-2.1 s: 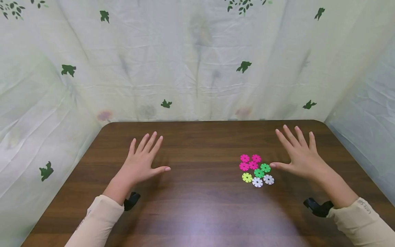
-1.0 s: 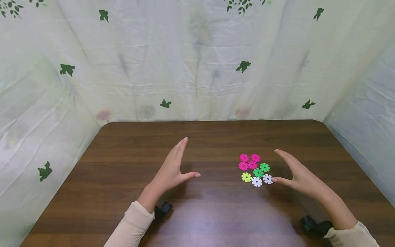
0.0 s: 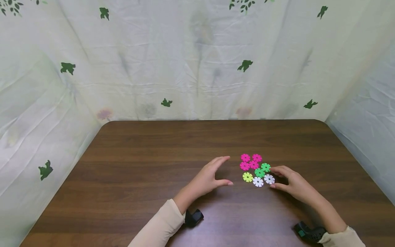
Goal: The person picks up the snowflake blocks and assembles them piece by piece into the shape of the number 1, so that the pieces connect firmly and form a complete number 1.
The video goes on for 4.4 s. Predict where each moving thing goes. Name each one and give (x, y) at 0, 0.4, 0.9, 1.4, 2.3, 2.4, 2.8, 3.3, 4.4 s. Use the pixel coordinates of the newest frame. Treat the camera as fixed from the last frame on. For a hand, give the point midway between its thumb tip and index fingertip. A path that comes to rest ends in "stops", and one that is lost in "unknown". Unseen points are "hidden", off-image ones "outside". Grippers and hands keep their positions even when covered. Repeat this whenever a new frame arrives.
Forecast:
yellow snowflake block: (248, 177) (248, 177) (248, 177) (247, 177) (245, 167) (244, 165) (234, 160) (223, 158) (224, 163)
white snowflake block: (269, 179) (269, 179) (269, 179) (269, 179) (268, 176) (266, 173) (255, 162) (238, 155) (231, 159)
left hand: (226, 170) (233, 173) (238, 177) (242, 177) (240, 168) (239, 166) (229, 161) (218, 160) (218, 163)
right hand: (263, 178) (262, 178) (262, 179) (263, 179) (262, 174) (261, 172) (249, 162) (233, 156) (226, 161)

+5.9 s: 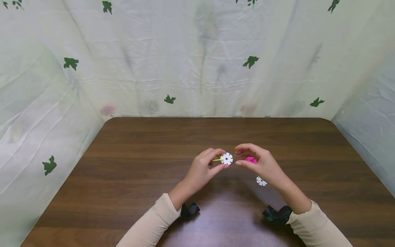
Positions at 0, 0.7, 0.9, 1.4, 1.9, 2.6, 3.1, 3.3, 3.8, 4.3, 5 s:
white snowflake block: (262, 180) (262, 180) (262, 180) (262, 182) (262, 184) (256, 170) (246, 162) (242, 161) (237, 161) stops
right hand: (230, 157) (253, 174) (254, 177) (255, 180) (254, 185) (250, 170) (240, 162) (237, 162) (231, 164) (230, 165) (232, 161)

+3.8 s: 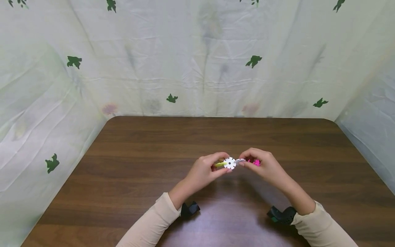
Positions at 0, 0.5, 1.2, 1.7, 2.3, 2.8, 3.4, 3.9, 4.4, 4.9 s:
white snowflake block: (230, 163) (230, 164) (229, 162) (225, 167) (223, 165) stops
white snowflake block: (240, 161) (238, 162) (238, 161) (233, 166) (231, 163) stops
right hand: (234, 163) (233, 165) (235, 161) (231, 166) (234, 161) (253, 162) (258, 169) (259, 171) (258, 173) (253, 168)

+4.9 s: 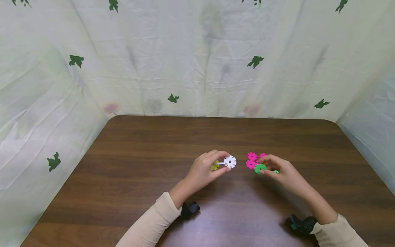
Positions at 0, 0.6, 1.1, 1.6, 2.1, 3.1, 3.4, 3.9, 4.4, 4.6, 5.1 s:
white snowflake block: (230, 162) (230, 163) (230, 162) (229, 164) (229, 163) (224, 166) (223, 165) stops
green snowflake block: (260, 169) (245, 164) (242, 160) (239, 162) (237, 161) (232, 164) (231, 163) stops
right hand: (253, 168) (240, 166) (236, 162) (233, 165) (233, 162) (229, 165) (236, 160) (254, 161) (266, 163) (268, 164) (269, 168)

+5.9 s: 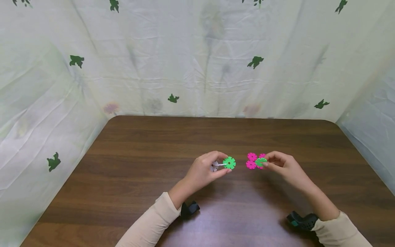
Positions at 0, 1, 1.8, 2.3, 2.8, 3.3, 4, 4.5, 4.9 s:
white snowflake block: (221, 165) (221, 166) (222, 168) (220, 167) (219, 171) (218, 171) (213, 164) stops
green snowflake block: (229, 163) (230, 165) (230, 167) (230, 166) (227, 169) (223, 169) (218, 162) stops
green snowflake block: (261, 162) (240, 163) (239, 164) (238, 165) (236, 167) (233, 167) (227, 160) stops
right hand: (257, 163) (236, 166) (235, 167) (235, 166) (233, 167) (232, 166) (243, 159) (243, 163) (243, 164)

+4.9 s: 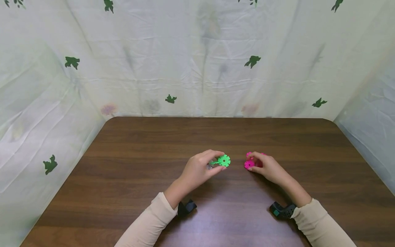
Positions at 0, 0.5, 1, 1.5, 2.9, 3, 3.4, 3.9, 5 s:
white snowflake block: (210, 165) (210, 165) (211, 167) (213, 171) (213, 172) hidden hidden hidden hidden
green snowflake block: (215, 163) (216, 163) (217, 165) (219, 168) (218, 170) (218, 172) hidden hidden hidden
green snowflake block: (224, 161) (224, 161) (226, 163) (227, 166) (226, 168) (226, 170) (223, 172) (220, 170) (213, 161)
pink snowflake block: (249, 165) (247, 160) (239, 164) (238, 165) (235, 167) (236, 168) (233, 171) (230, 169) (222, 160)
left hand: (219, 162) (219, 162) (221, 164) (223, 168) (225, 169) (225, 169) (227, 171) (224, 169) (215, 161)
right hand: (241, 164) (240, 160) (234, 165) (232, 168) (233, 169) (232, 169) (230, 170) (231, 168) (251, 167)

